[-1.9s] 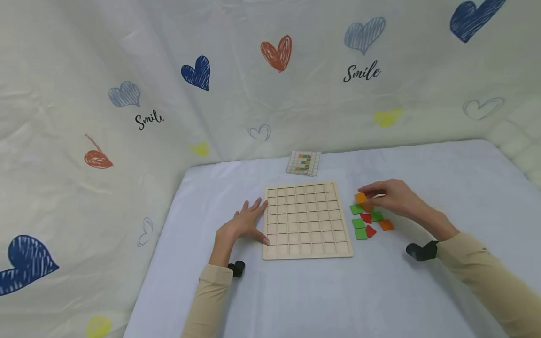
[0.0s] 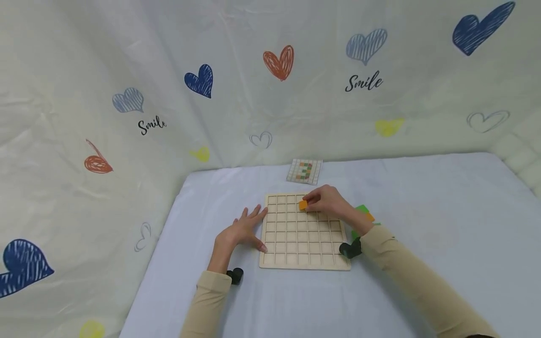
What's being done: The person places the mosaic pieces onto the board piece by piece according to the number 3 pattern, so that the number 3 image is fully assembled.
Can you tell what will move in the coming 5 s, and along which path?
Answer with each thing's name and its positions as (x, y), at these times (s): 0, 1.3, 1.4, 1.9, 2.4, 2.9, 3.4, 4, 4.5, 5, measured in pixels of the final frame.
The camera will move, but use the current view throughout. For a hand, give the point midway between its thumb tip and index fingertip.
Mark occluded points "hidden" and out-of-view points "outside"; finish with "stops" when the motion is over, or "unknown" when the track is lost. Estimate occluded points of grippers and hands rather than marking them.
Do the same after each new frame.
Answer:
orange square tile: (303, 205) (291, 208) stops
right hand: (312, 205) (298, 208) (298, 208) (307, 206) (342, 204) (367, 209) (370, 213) (368, 212) (369, 212) (362, 209)

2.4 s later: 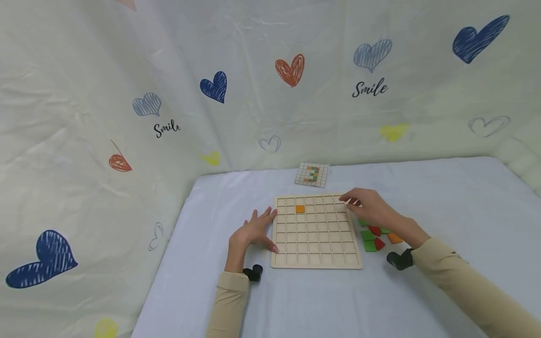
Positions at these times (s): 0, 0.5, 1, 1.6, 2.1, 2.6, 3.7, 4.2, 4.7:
green square tile: (369, 210) (369, 210) (369, 209) (369, 209) (369, 210) (362, 206) (325, 208) (312, 207) (309, 208)
right hand: (351, 204) (375, 209) (377, 213) (376, 212) (376, 212) (369, 209) (332, 208) (320, 206) (314, 209)

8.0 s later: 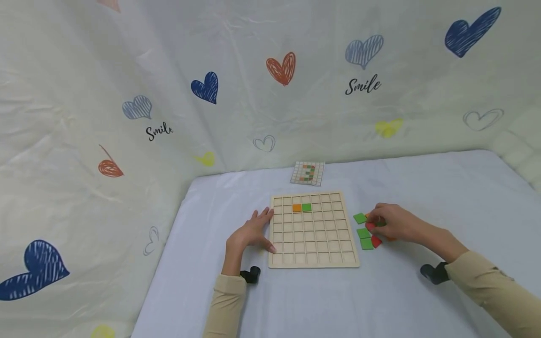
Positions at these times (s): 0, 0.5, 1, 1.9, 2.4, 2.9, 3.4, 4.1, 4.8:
red quarter-circle tile: (370, 226) (369, 225) (369, 223) (354, 218) (338, 211) (324, 206) (316, 207) stops
right hand: (377, 231) (374, 229) (373, 225) (362, 218) (344, 210) (330, 206) (321, 204) (322, 205) (330, 206)

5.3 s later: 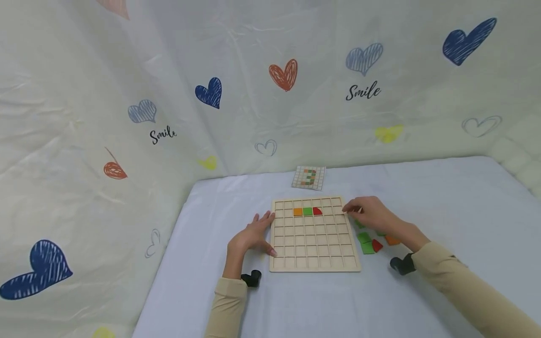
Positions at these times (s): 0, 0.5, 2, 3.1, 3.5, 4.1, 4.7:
green square tile: (359, 224) (359, 224) (359, 224) (356, 221) (349, 219) (335, 218) (324, 218)
right hand: (354, 213) (364, 223) (373, 225) (362, 222) (357, 219) (344, 217) (331, 217)

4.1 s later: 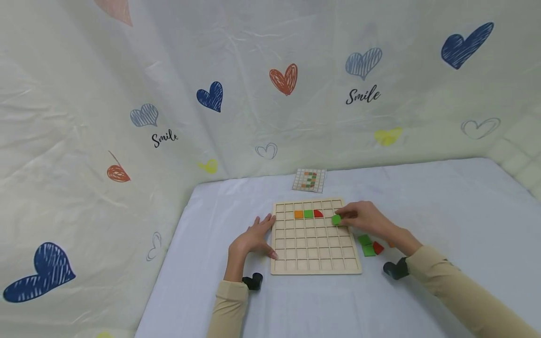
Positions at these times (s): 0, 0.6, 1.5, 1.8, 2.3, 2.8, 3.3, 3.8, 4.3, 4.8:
green square tile: (336, 220) (325, 220) (319, 221) stops
orange square tile: hidden hidden hidden hidden hidden (373, 225) (371, 225) (368, 225) (360, 223) (349, 223)
right hand: (345, 220) (332, 219) (330, 221) (341, 220) (361, 223) (378, 228) (377, 228) (375, 224) (369, 223) (359, 224)

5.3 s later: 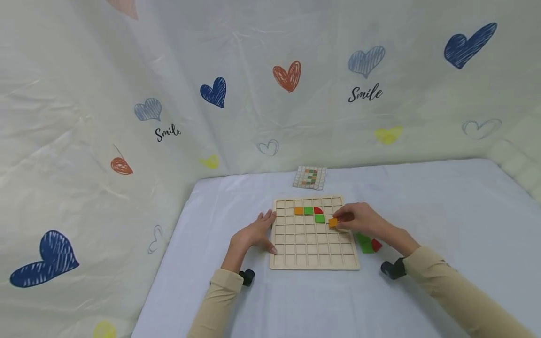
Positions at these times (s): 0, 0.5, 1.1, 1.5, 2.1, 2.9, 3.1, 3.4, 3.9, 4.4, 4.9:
orange square tile: (333, 223) (324, 225) (320, 228) stops
right hand: (342, 223) (333, 225) (330, 229) (330, 229) (345, 226) (373, 235) (373, 236) (370, 237) (369, 236) (370, 236) (366, 232)

